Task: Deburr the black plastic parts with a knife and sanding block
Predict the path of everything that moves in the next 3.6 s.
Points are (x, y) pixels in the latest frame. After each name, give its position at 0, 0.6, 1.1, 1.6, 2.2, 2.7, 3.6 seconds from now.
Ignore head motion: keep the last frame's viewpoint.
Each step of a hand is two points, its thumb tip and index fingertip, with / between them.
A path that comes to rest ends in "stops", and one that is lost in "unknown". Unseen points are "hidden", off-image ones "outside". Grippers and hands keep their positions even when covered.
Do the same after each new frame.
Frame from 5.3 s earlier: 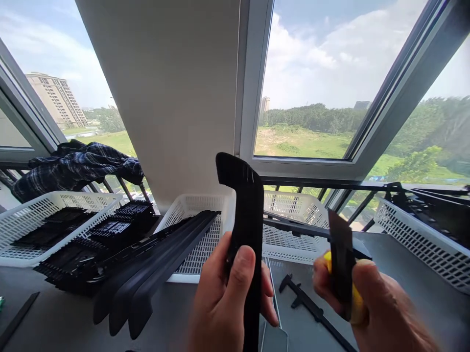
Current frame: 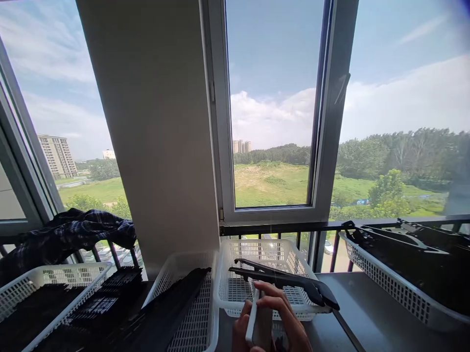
long curved black plastic part: hidden (242, 322) outside outside outside outside hidden
gray sanding block: (260, 321) (259, 326) outside outside outside outside outside
right hand: (255, 333)/(256, 303) (252, 341)/(252, 313) outside outside outside outside outside

